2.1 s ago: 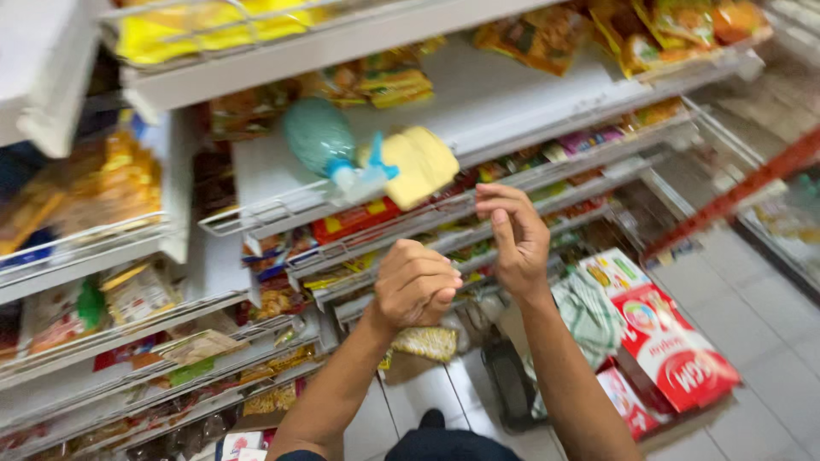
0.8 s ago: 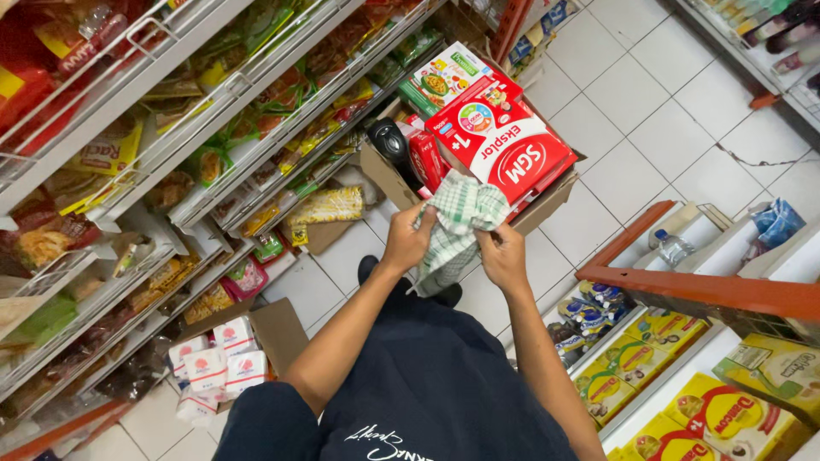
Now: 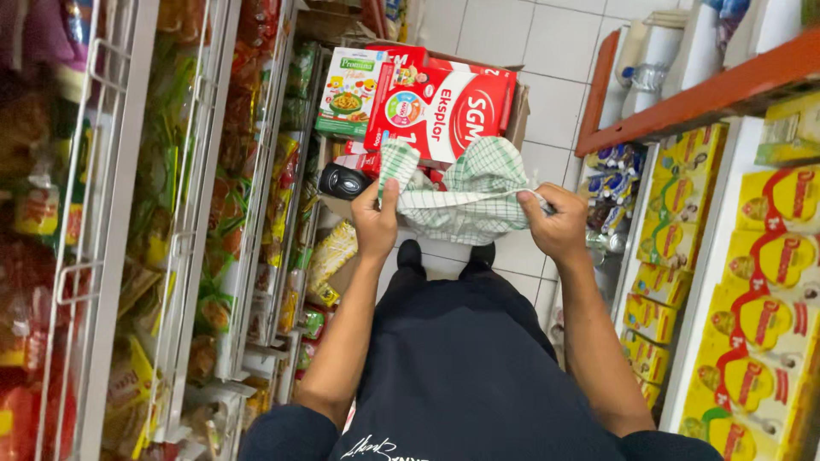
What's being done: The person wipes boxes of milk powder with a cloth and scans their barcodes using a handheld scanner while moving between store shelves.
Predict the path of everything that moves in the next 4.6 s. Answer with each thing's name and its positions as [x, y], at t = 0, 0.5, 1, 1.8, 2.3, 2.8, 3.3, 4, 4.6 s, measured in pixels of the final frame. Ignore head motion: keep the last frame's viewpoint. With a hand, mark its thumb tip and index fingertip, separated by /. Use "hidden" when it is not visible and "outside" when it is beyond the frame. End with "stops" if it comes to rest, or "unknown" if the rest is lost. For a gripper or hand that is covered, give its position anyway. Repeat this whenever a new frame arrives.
green and white checked cloth: [459, 195] [498, 233] [600, 301] [681, 366] [709, 391] [747, 407] [720, 399] [745, 425] [781, 424]
left hand: [393, 181]/[401, 176] [449, 219]/[453, 222] [511, 309]/[512, 300] [564, 324]/[563, 284] [573, 323]/[575, 281] [622, 358]/[616, 337] [602, 333]/[600, 334] [609, 356]/[614, 357] [614, 332]/[613, 338]
right hand: [520, 192]/[530, 202] [499, 231]/[517, 220] [625, 280]/[598, 262] [648, 347]/[639, 339] [643, 348]/[649, 341] [634, 352]/[637, 347] [648, 356]/[656, 350] [653, 342]/[660, 336] [654, 356]/[671, 334]

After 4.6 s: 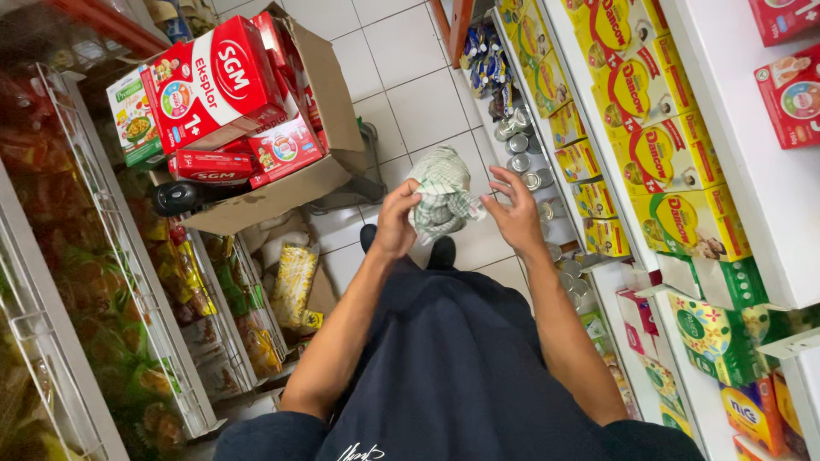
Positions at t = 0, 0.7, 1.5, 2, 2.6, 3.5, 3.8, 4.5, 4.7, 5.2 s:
green and white checked cloth: [441, 192] [443, 194] [467, 213] [461, 206] [451, 221] [449, 206] [450, 203] [443, 224] [438, 221] [443, 205]
left hand: [418, 194]/[421, 199] [402, 168]/[392, 164] [445, 198]/[442, 201] [420, 192]/[417, 202] [418, 201]/[413, 204] [448, 211]/[451, 201] [453, 207]/[449, 200] [429, 192]/[435, 197] [428, 192]/[432, 185] [441, 201]/[447, 191]
right hand: [483, 199]/[493, 169] [480, 195]/[486, 206] [477, 204]/[480, 203] [517, 193]/[510, 194] [500, 205]/[497, 194] [477, 196]/[474, 189] [456, 206]/[463, 187] [466, 204]/[463, 197] [458, 214]/[462, 207] [451, 186]/[453, 181]

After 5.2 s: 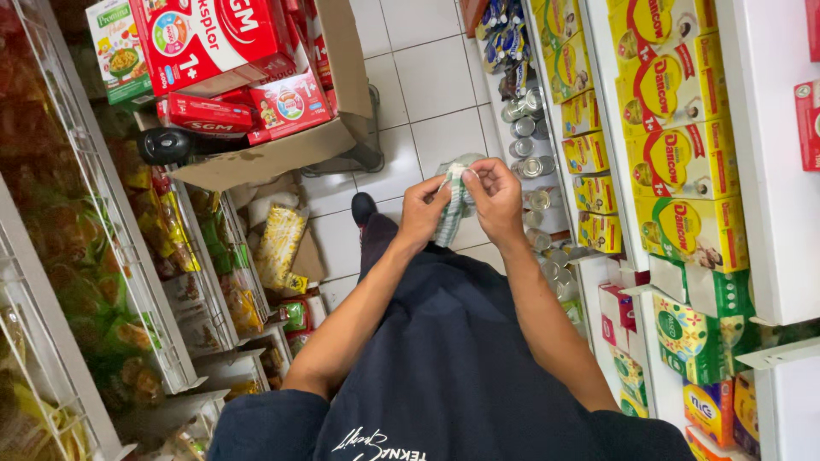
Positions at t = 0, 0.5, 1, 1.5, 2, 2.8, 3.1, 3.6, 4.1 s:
green and white checked cloth: [455, 192] [453, 189] [453, 167] [461, 188] [468, 182] [481, 178] [525, 139] [458, 196] [480, 180]
left hand: [452, 187]/[458, 177] [451, 203]/[455, 179] [391, 178]/[398, 166] [386, 170]/[392, 167] [383, 157]/[386, 158] [420, 165]/[413, 155] [405, 73]/[421, 54] [424, 161]/[427, 160] [428, 161]/[424, 158]
right hand: [466, 173]/[468, 168] [481, 167]/[479, 162] [529, 165]/[528, 159] [534, 183]/[535, 174] [539, 184]/[537, 173] [542, 202]/[548, 191] [672, 184]/[672, 133] [511, 212]/[512, 203] [527, 216]/[542, 202]

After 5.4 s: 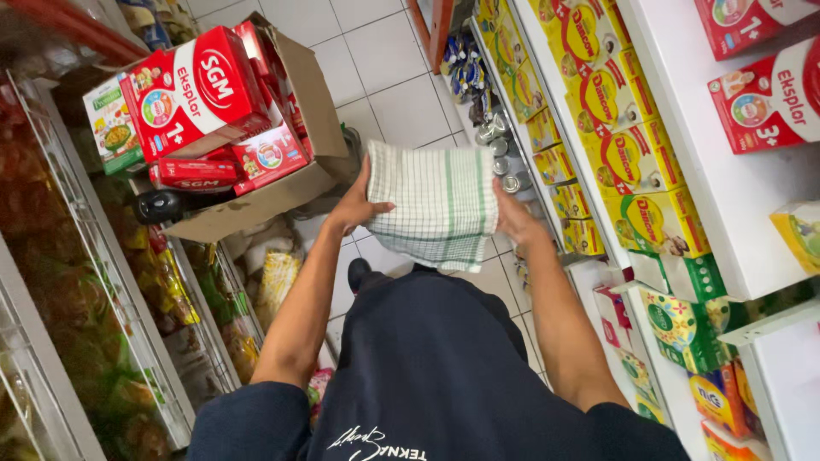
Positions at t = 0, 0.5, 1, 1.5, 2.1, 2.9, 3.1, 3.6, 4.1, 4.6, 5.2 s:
green and white checked cloth: [432, 202] [418, 188] [382, 212] [281, 203] [253, 146] [280, 147] [273, 148] [279, 140] [391, 84] [339, 94] [358, 113]
large red SGM Eksplor 1+ milk powder box: [192, 93] [192, 93] [192, 93] [192, 93] [192, 93] [192, 93] [233, 67] [220, 63] [307, 75] [344, 104] [337, 165]
left hand: [397, 204]/[372, 145] [384, 214]/[381, 196] [318, 182]/[332, 188] [241, 176]/[276, 165] [220, 128]/[227, 122] [239, 65]/[210, 3] [248, 65]/[218, 36] [227, 41]/[200, 13] [290, 98]/[281, 42] [314, 102]/[329, 81] [314, 152]/[324, 115]
right hand: [496, 177]/[476, 184] [458, 209]/[469, 189] [429, 177]/[434, 171] [318, 160]/[320, 146] [257, 125]/[255, 119] [292, 122]/[293, 119] [284, 119]/[283, 112] [289, 103]/[295, 94] [385, 47]/[394, 41] [297, 135]/[307, 105] [315, 127]/[333, 94]

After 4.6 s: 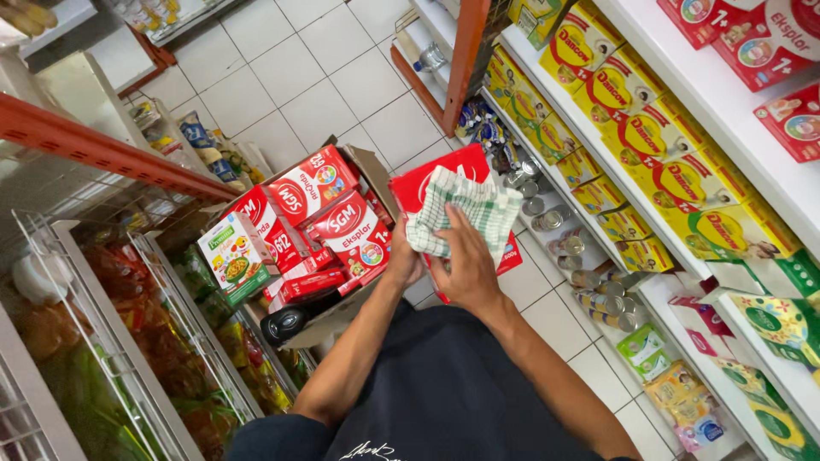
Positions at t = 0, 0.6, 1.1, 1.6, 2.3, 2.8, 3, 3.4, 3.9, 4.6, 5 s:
green and white checked cloth: [464, 213] [491, 224] [501, 232] [491, 264] [527, 224] [512, 213] [544, 185] [518, 223] [515, 206] [507, 230] [513, 233]
large red SGM Eksplor 1+ milk powder box: [455, 218] [474, 270] [483, 242] [470, 226] [490, 270] [477, 258] [498, 245] [486, 235] [480, 232] [476, 237] [478, 213]
left hand: [423, 223]/[425, 202] [444, 265]/[435, 231] [448, 250]/[433, 218] [446, 240]/[429, 212] [485, 277]/[477, 237] [477, 273]/[467, 236] [474, 271]/[462, 226] [474, 256]/[470, 212] [466, 243]/[443, 219] [472, 251]/[457, 217] [479, 241]/[454, 216]
right hand: [433, 256]/[440, 230] [454, 245]/[467, 215] [469, 272]/[476, 225] [468, 301]/[473, 259] [515, 231]/[515, 200] [515, 229]/[520, 192] [542, 220]/[553, 178] [493, 252]/[523, 206] [511, 222]/[519, 197] [497, 262]/[509, 215] [490, 248]/[522, 212]

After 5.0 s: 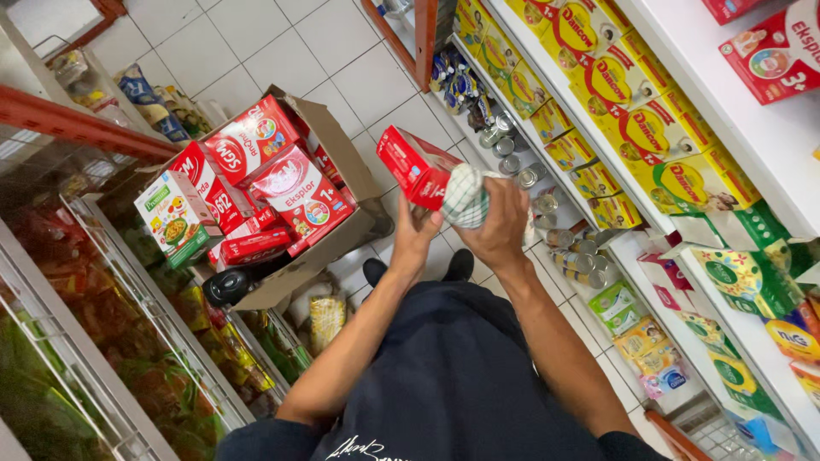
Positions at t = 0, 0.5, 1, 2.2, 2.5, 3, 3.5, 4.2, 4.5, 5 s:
green and white checked cloth: [469, 197] [450, 186] [466, 168] [505, 200] [501, 189] [446, 183] [481, 156] [379, 188] [355, 208] [333, 162]
large red SGM Eksplor 1+ milk powder box: [423, 173] [457, 158] [447, 175] [440, 158] [426, 158] [416, 147] [443, 142] [328, 173] [317, 180] [322, 180]
left hand: [433, 204]/[415, 175] [405, 188]/[436, 162] [385, 189]/[421, 167] [451, 210]/[425, 177] [434, 201]/[412, 181] [429, 211]/[398, 174] [456, 240]/[405, 175] [368, 247]/[312, 206] [358, 246]/[312, 210] [360, 240]/[312, 208]
right hand: [445, 211]/[478, 174] [431, 231]/[450, 178] [443, 199]/[471, 148] [508, 180]/[490, 171] [497, 185]/[502, 169] [443, 212]/[449, 173] [467, 183]/[449, 170] [380, 213]/[369, 195] [368, 230]/[351, 198] [362, 188]/[328, 162]

